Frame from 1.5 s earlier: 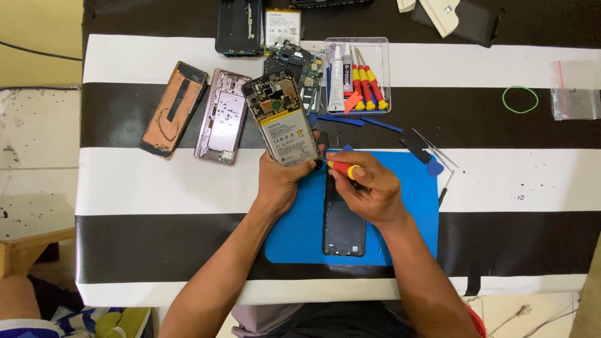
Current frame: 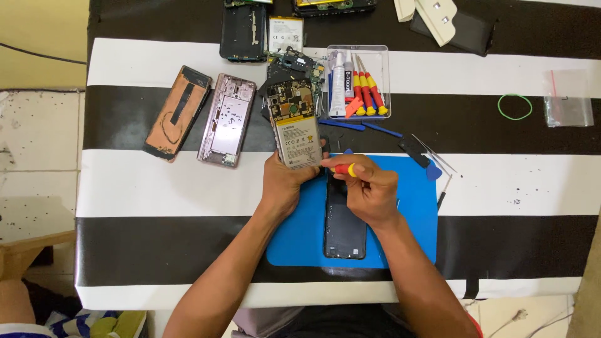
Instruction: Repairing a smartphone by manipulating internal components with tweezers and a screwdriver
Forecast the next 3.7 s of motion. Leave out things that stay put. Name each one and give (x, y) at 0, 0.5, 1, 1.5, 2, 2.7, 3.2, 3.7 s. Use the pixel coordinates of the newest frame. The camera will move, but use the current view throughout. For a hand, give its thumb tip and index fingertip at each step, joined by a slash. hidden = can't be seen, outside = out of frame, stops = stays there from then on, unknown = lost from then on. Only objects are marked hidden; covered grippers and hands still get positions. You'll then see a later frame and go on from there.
red and yellow screwdriver: (342, 169) (344, 166) (350, 163) (354, 164) (355, 159) (353, 164) (349, 166) (341, 169)
right hand: (340, 169)/(339, 165) (336, 170)/(348, 156) (344, 164)/(359, 157) (348, 163)/(358, 161) (346, 162)/(369, 151) (347, 167)/(365, 154) (345, 167)/(355, 166) (335, 171)/(346, 167)

